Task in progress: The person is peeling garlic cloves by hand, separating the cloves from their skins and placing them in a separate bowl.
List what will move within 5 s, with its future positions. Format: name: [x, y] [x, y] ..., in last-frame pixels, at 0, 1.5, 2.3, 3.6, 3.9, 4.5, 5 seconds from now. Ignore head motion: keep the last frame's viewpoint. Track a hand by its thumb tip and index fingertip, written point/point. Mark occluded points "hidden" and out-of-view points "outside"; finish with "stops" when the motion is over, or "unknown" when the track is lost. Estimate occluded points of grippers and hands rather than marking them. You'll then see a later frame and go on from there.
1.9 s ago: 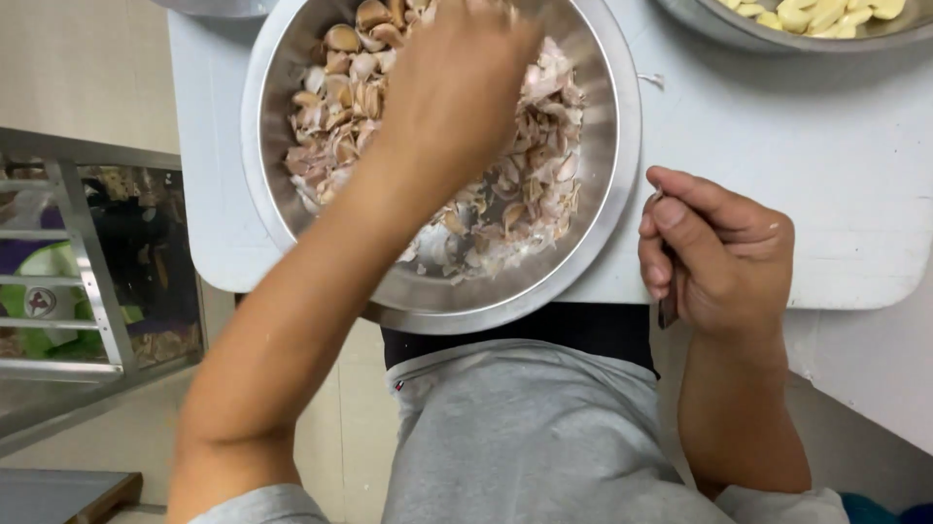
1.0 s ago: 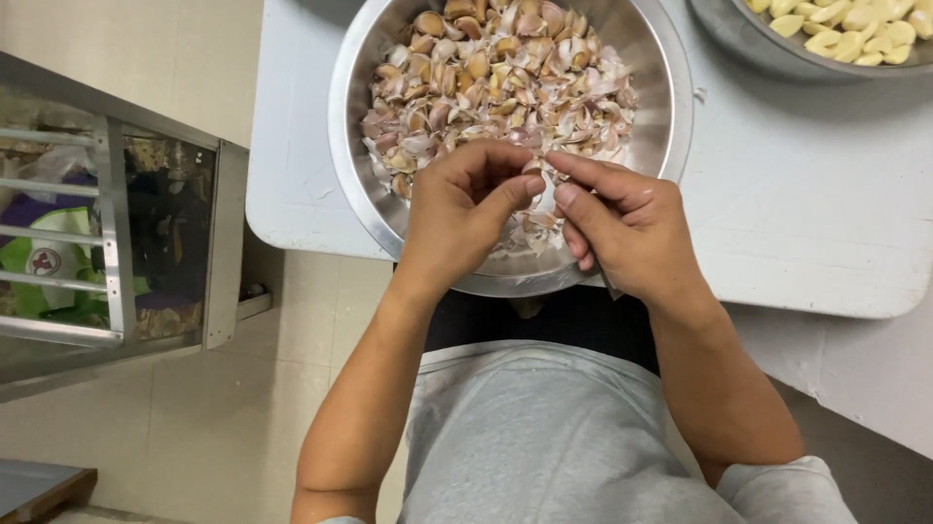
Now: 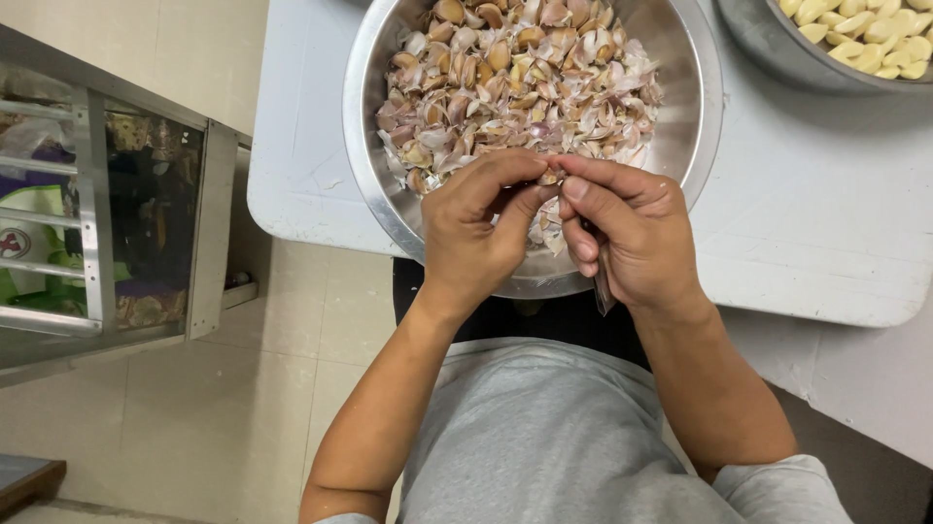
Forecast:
small metal knife: [590, 247] [608, 238] [593, 234] [580, 249] [580, 246] stops
garlic clove: [550, 176] [516, 162] [551, 177] [528, 153] [538, 163] [540, 170] [535, 161]
left hand: [549, 178]/[543, 164] [512, 165]/[509, 142] [551, 186]/[548, 159] [526, 166]/[510, 154] [535, 175]/[522, 159] [544, 179]/[538, 150] [540, 167]/[534, 141]
right hand: [574, 183]/[564, 154] [598, 170]/[589, 141] [570, 192]/[559, 155] [554, 189]/[547, 150] [562, 183]/[551, 148] [571, 183]/[558, 154] [562, 188]/[560, 143]

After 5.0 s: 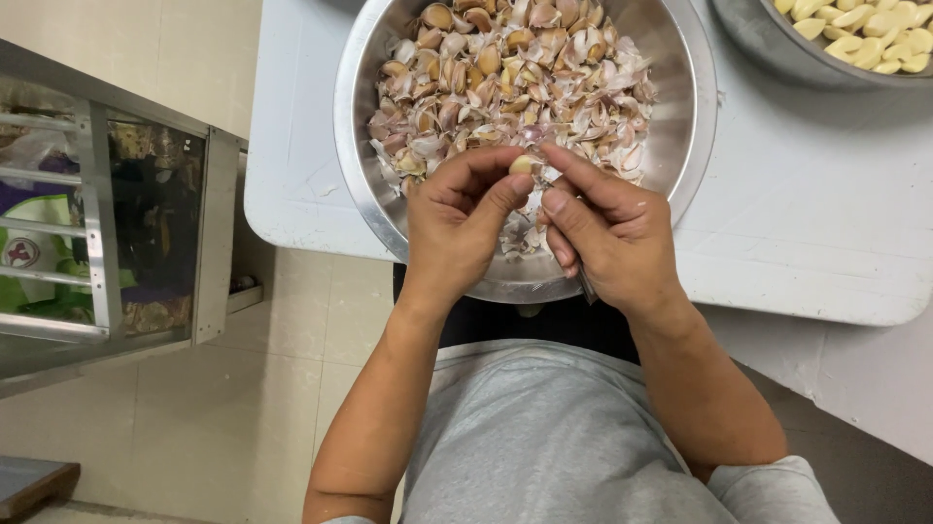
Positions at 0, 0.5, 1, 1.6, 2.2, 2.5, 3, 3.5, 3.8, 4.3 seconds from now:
small metal knife: [573, 245] [588, 241] [600, 238] [628, 232] [667, 220] [645, 215] [641, 215] [629, 239] [599, 253] [585, 261]
garlic clove: [523, 166] [532, 179] [517, 168] [570, 136] hidden hidden hidden hidden hidden hidden
garlic clove: hidden hidden hidden hidden hidden hidden hidden [561, 151] [553, 187] [549, 196]
left hand: [528, 172]/[521, 146] [523, 180]/[530, 145] [509, 171]/[517, 141] [576, 140]/[580, 136] [632, 66]/[617, 78] [492, 161]/[493, 179] [548, 163]/[548, 162] [558, 159]/[576, 141] [550, 186]/[554, 164] [541, 191]/[542, 175]
right hand: [551, 192]/[548, 147] [576, 187]/[561, 159] [577, 175]/[570, 144] [614, 202]/[604, 169] [664, 190]/[657, 160] [641, 182]/[636, 149] [638, 176]/[632, 150] [603, 195]/[600, 154] [579, 196]/[570, 166] [566, 211]/[557, 177]

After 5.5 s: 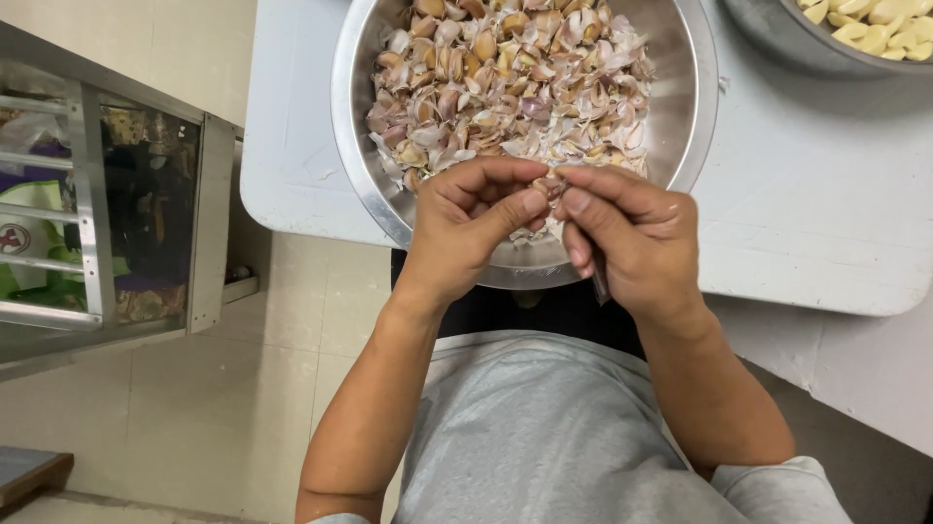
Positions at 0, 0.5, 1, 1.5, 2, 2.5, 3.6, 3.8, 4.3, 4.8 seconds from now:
left hand: [544, 194]/[541, 163] [535, 188]/[528, 162] [540, 197]/[536, 174] [539, 190]/[530, 167] [541, 192]/[522, 162] [535, 193]/[515, 157] [532, 192]/[489, 132] [534, 194]/[484, 127] [530, 195]/[480, 126] [528, 195]/[476, 128]
right hand: [574, 191]/[563, 165] [561, 200]/[551, 166] [574, 193]/[560, 163] [563, 207]/[550, 171] [566, 206]/[550, 174] [567, 198]/[550, 172] [562, 207]/[551, 171] stops

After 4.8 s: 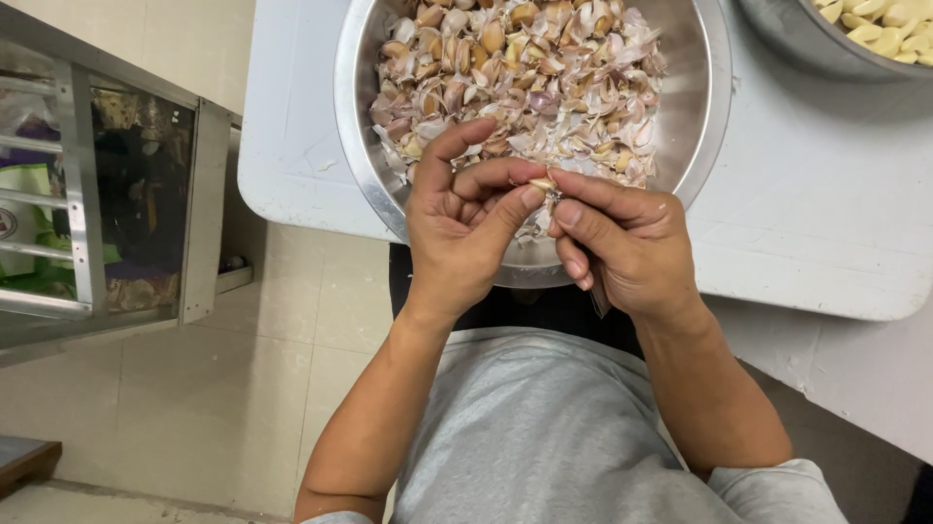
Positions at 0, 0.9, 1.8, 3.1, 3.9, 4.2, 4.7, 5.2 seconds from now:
small metal knife: [583, 255] [587, 248] [589, 256] [598, 238] [604, 241] [607, 237] [618, 244] [594, 251]
garlic clove: [542, 185] [546, 187] [542, 184] [568, 167] [548, 181] [560, 174] [541, 182] [541, 184]
left hand: [536, 192]/[486, 122] [542, 196]/[491, 122] [537, 194]/[500, 141] [554, 181]/[551, 148] [541, 180]/[544, 158] [552, 186]/[551, 145] [546, 189]/[540, 164] [542, 187]/[536, 165]
right hand: [565, 209]/[557, 173] [563, 203]/[553, 178] [568, 204]/[554, 168] [586, 183]/[581, 155] [592, 184]/[583, 157] [587, 188]/[577, 166] [595, 186]/[582, 157] [570, 212]/[565, 168]

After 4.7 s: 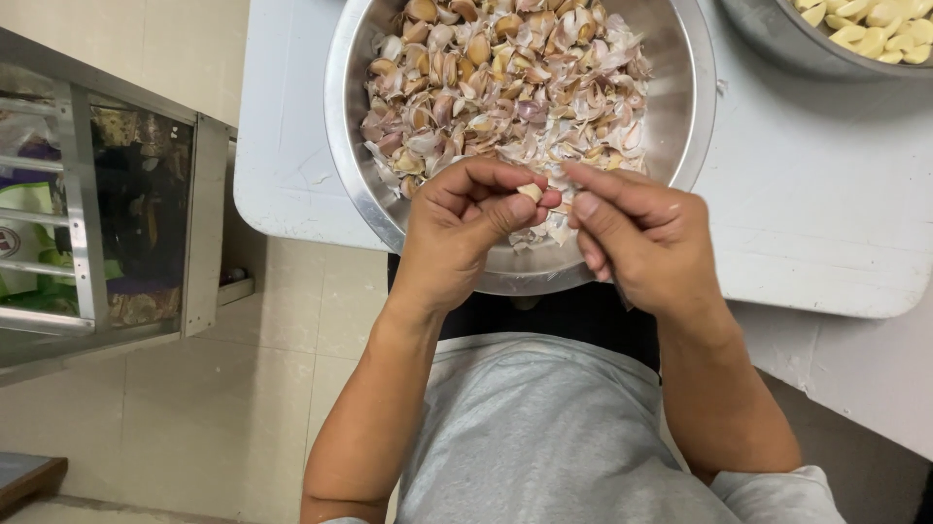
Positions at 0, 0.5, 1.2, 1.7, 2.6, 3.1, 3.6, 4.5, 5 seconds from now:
small metal knife: [606, 252] [583, 260] [578, 262] [590, 247] [573, 250] [583, 248] [573, 260] stops
right hand: [583, 195]/[569, 167] [559, 221]/[552, 179] [552, 220]/[544, 178] [570, 196]/[560, 161] [549, 209]/[539, 180] [565, 206]/[556, 168] [550, 216]/[541, 176] stops

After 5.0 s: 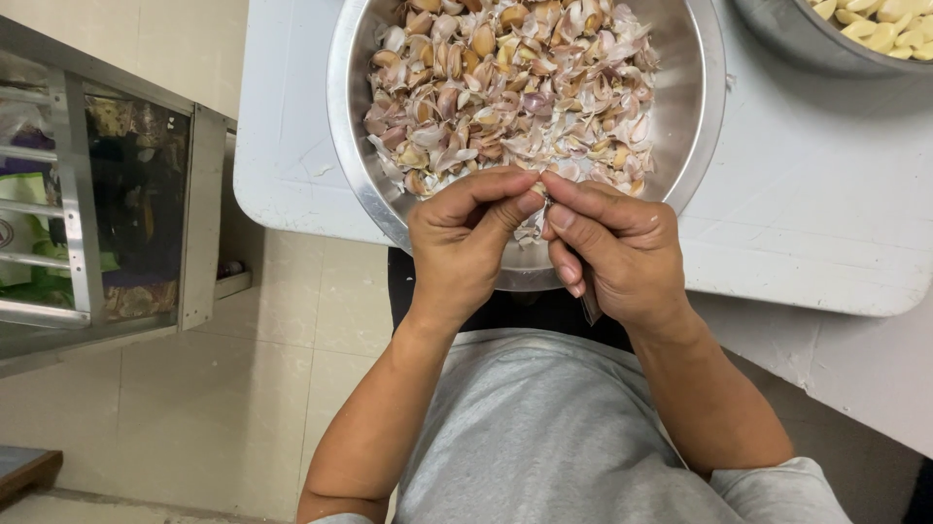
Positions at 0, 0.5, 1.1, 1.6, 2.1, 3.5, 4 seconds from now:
small metal knife: [576, 262] [587, 248] [584, 255] [596, 248] [581, 255] [597, 242] [584, 253]
right hand: [557, 212]/[548, 176] [576, 189]/[564, 157] [559, 209]/[552, 170] [580, 192]/[569, 161] [561, 205]/[552, 173] [582, 189]/[572, 157] [561, 212]/[552, 168]

